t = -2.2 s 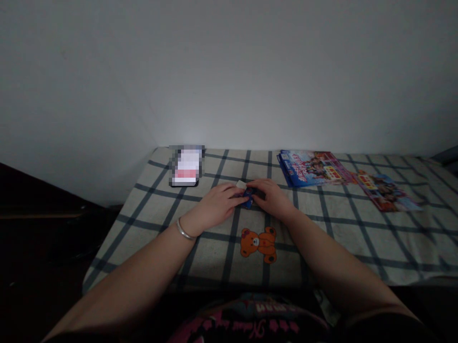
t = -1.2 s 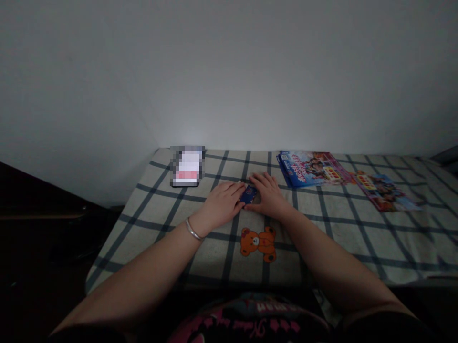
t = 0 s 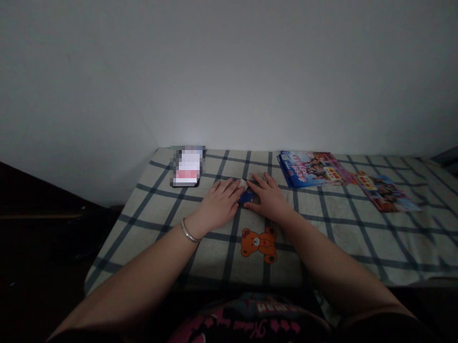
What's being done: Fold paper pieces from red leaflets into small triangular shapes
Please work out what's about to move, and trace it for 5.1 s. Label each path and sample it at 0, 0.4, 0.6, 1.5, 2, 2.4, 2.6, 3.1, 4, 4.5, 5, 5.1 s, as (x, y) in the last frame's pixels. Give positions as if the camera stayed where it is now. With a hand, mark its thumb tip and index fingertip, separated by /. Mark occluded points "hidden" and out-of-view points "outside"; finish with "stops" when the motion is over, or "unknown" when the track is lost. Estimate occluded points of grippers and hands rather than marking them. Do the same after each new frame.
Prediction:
left hand: (237, 203)/(244, 188) (235, 204)/(244, 189) (234, 204)/(242, 191) (236, 204)/(239, 196) (237, 204)/(239, 195) (237, 202)/(238, 197) (237, 203)/(236, 198) (236, 203)/(236, 197) (238, 201)/(234, 201) (236, 196)/(233, 198) stops

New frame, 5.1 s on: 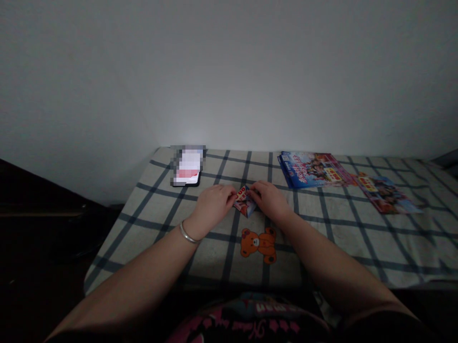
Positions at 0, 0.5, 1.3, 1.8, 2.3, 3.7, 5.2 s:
left hand: (234, 196)/(232, 197) (237, 197)/(236, 194) (242, 197)/(237, 194) (242, 196)/(238, 194) (240, 196)/(238, 194) (243, 197)/(244, 196) (239, 208)/(246, 195)

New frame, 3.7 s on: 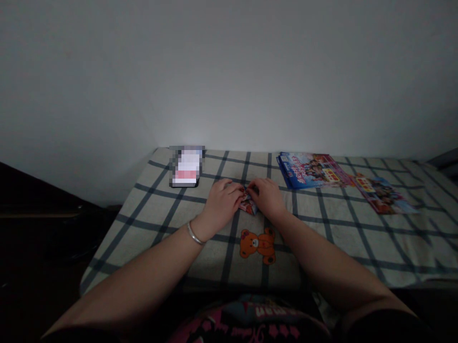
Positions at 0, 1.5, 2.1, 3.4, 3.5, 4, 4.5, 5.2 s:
left hand: (242, 197)/(243, 197) (238, 209)/(245, 195) (239, 207)/(245, 191) (230, 198)/(227, 198) (234, 200)/(238, 192) (238, 207)/(245, 191) stops

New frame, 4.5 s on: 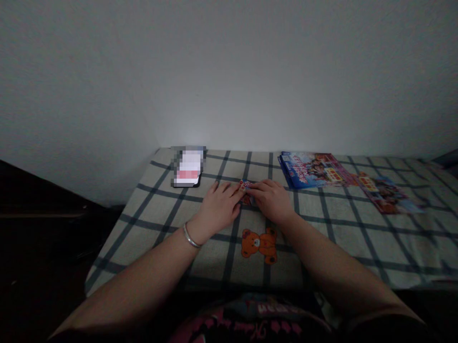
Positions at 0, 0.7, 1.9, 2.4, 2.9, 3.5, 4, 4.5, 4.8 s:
small folded colorful leaflet paper: (246, 193) (246, 192) (248, 192) (248, 192) (247, 192) (248, 195) (244, 203) stops
left hand: (238, 203)/(246, 190) (239, 205)/(244, 191) (238, 204)/(245, 191) (238, 204)/(245, 191) (238, 203)/(246, 191) (240, 200)/(243, 194) (237, 199)/(239, 188) (240, 203)/(238, 194) (236, 195)/(235, 195)
right hand: (252, 195)/(246, 191) (257, 194)/(250, 192) (265, 190)/(258, 190) (266, 188)/(259, 189) (266, 191)/(254, 187) (265, 188)/(259, 186) (251, 199)/(245, 193) stops

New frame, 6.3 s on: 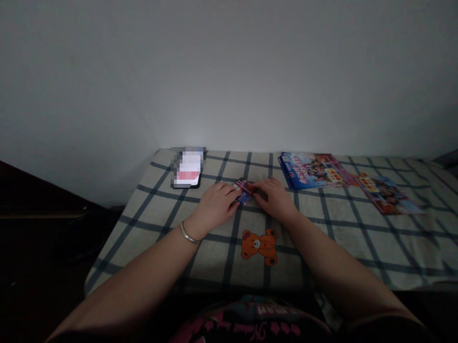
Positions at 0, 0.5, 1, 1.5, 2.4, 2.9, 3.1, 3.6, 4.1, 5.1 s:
left hand: (238, 203)/(241, 194) (238, 204)/(238, 189) (239, 204)/(243, 199) (241, 208)/(239, 203) (241, 206)/(239, 201) (239, 203)/(236, 202) (238, 201)/(235, 200) (235, 199)/(232, 200) (238, 199)/(237, 199) (232, 196)/(238, 197)
right hand: (255, 195)/(250, 189) (255, 199)/(245, 197) (250, 204)/(241, 199) (257, 206)/(243, 199) (250, 202)/(246, 198) (256, 199)/(257, 198) (258, 198)/(259, 199) (257, 199)/(260, 200) (252, 196)/(250, 197) (252, 190)/(252, 190)

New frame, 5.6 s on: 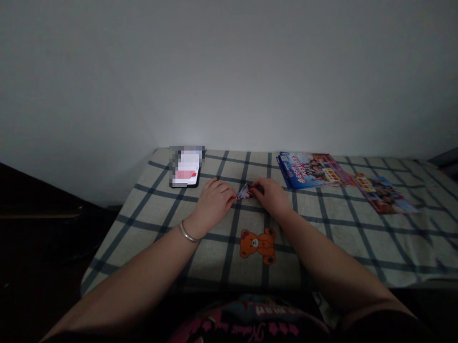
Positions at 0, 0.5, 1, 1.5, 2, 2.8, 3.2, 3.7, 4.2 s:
left hand: (234, 198)/(234, 199) (233, 202)/(234, 202) (237, 204)/(242, 200) (242, 213)/(250, 199) (240, 209)/(246, 196) (240, 208)/(246, 193) (234, 203)/(239, 197) (227, 200)/(232, 192) (237, 205)/(241, 192)
right hand: (252, 189)/(252, 189) (251, 189)/(251, 189) (251, 188)/(250, 188) (252, 186)/(250, 183) (252, 194)/(247, 192) (252, 194)/(247, 193) (254, 194)/(248, 195) (253, 196)/(246, 195) (251, 197)/(241, 190)

